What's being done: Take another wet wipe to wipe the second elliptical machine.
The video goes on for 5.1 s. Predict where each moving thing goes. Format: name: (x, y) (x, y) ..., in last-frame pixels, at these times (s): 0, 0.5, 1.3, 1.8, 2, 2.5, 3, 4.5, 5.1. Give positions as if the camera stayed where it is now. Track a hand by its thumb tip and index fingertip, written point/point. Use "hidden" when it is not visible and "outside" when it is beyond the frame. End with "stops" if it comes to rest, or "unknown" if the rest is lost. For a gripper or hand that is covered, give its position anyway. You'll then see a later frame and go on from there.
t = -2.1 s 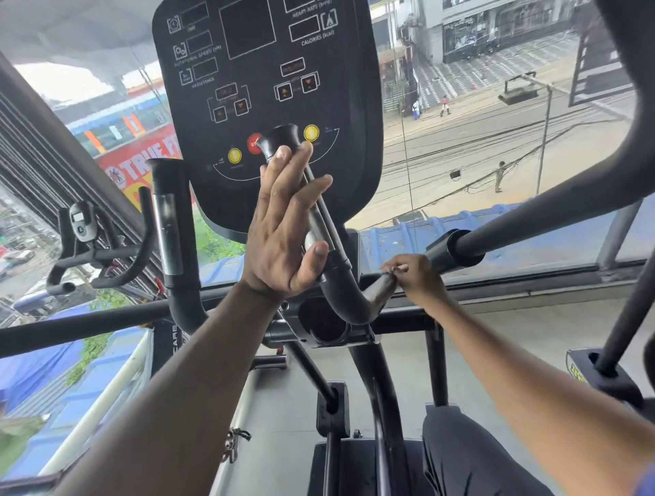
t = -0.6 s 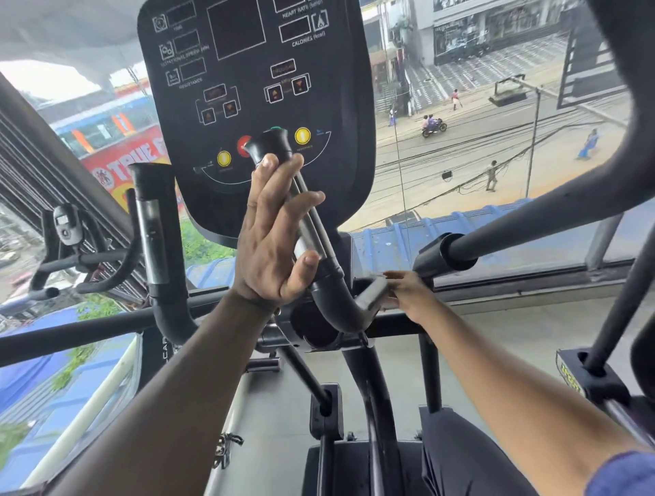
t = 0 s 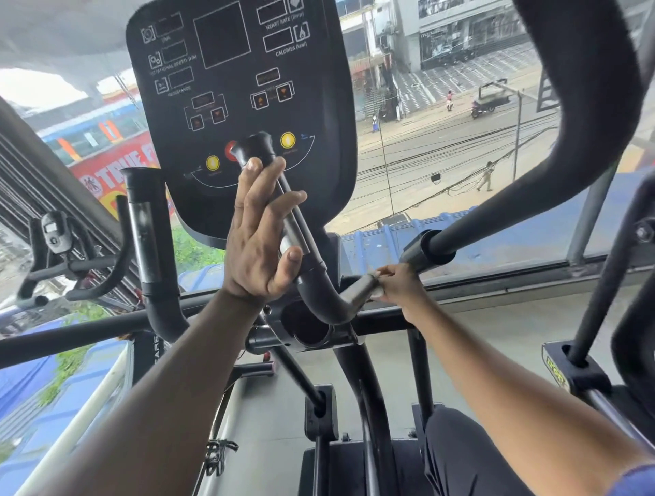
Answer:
crumpled white wet wipe: (376, 284) (362, 293) (329, 298) (293, 307) (308, 330) (314, 334) (347, 271) (337, 287) (346, 290)
left hand: (296, 230)/(297, 193) (296, 231)/(297, 194) (300, 229)/(295, 193) (303, 214)/(297, 174) (303, 212)/(296, 175) (302, 210)/(299, 174) (299, 210)/(299, 174) (314, 232)/(293, 172) (312, 231)/(288, 173)
right hand: (375, 282)/(374, 280) (370, 281)/(364, 276) (332, 283)/(325, 271) (312, 313)/(313, 319) (334, 339)/(343, 360) (354, 345)/(344, 371) (329, 273)/(319, 265) (344, 280)/(335, 293) (354, 281)/(344, 292)

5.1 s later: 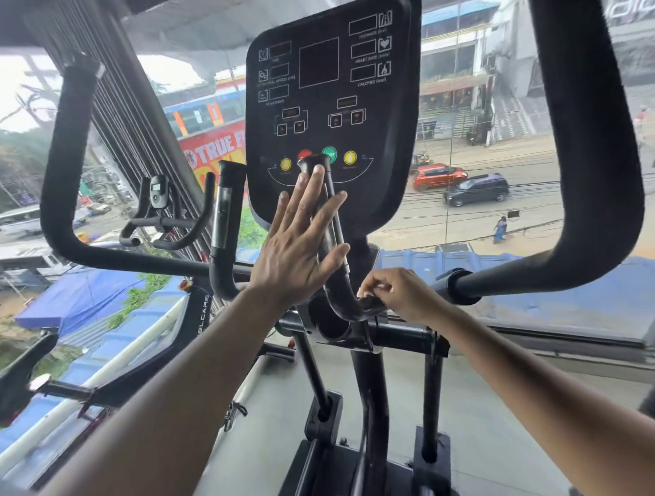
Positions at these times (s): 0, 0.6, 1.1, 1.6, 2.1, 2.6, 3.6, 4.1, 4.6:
crumpled white wet wipe: (366, 297) (383, 288) (391, 293) (399, 298) (383, 316) (373, 294) hidden hidden (334, 309)
left hand: (344, 238)/(338, 188) (340, 237)/(337, 192) (338, 238)/(337, 194) (337, 236)/(337, 196) (334, 236)/(339, 200) (335, 236)/(339, 198) (334, 235)/(338, 198) (335, 236)/(338, 201) (328, 233)/(336, 197)
right hand: (376, 291)/(364, 298) (390, 285)/(382, 291) (384, 282)/(384, 284) (401, 295)/(399, 295) (383, 315)/(382, 309) (390, 287)/(392, 286) (371, 289)/(383, 294) (349, 299)/(350, 307) (335, 285)/(330, 295)

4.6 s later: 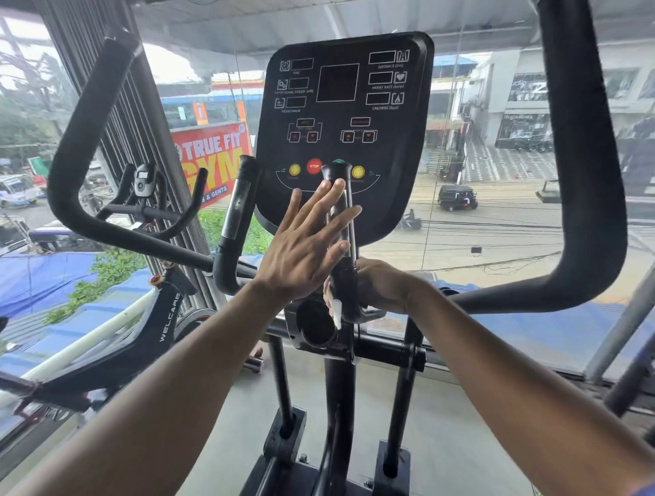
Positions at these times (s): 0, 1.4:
crumpled white wet wipe: (336, 310) (370, 322)
left hand: (345, 235)/(353, 204) (306, 268)/(314, 230)
right hand: (339, 287)/(332, 296) (378, 343)/(366, 325)

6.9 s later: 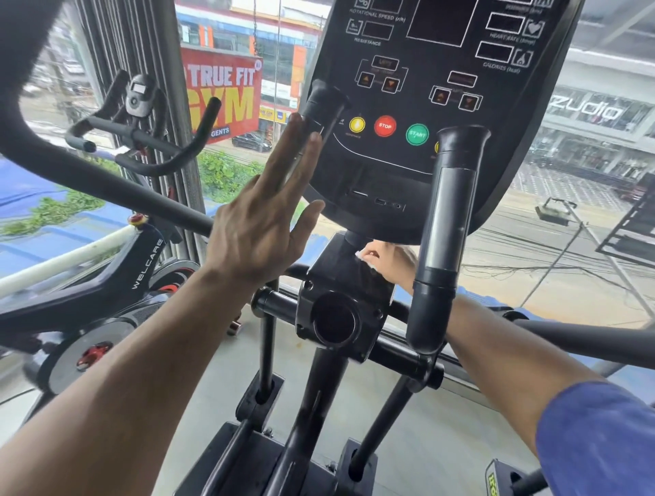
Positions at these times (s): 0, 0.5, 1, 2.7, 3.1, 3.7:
crumpled white wet wipe: hidden (347, 288) (342, 261) hidden hidden (321, 253)

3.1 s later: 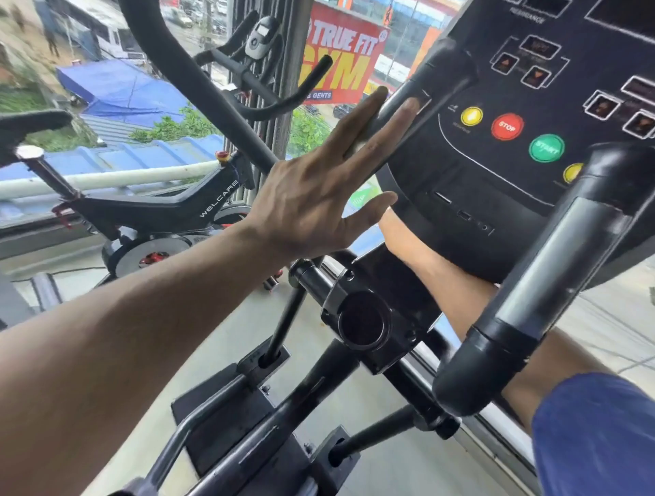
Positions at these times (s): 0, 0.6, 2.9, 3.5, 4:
crumpled white wet wipe: hidden (376, 247) hidden (379, 302) (362, 350)

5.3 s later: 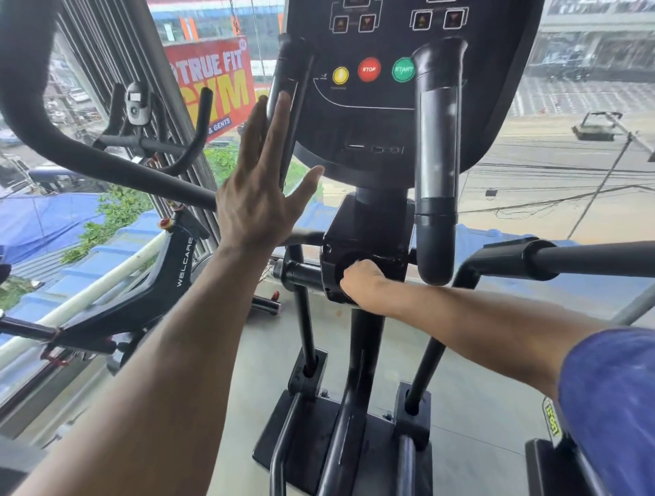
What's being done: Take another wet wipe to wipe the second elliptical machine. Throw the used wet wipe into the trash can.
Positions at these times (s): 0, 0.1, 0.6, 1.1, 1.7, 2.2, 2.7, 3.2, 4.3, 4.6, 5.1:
crumpled white wet wipe: hidden hidden (350, 275) (344, 273) (339, 266) (343, 285) (348, 310) (344, 390) hidden hidden hidden
left hand: (318, 162)/(274, 99) (319, 164)/(278, 99) (317, 164)/(279, 99) (315, 166)/(277, 99) (318, 164)/(275, 98) (304, 155)/(281, 98) (301, 181)/(270, 125) (280, 421)/(234, 390) unknown
right hand: (361, 288)/(357, 285) (358, 295)/(355, 291) (352, 263)/(353, 264) (343, 265)/(348, 261) (357, 267)/(351, 279) (359, 302)/(350, 295) (354, 315)/(351, 305) (348, 394)/(346, 388) unknown

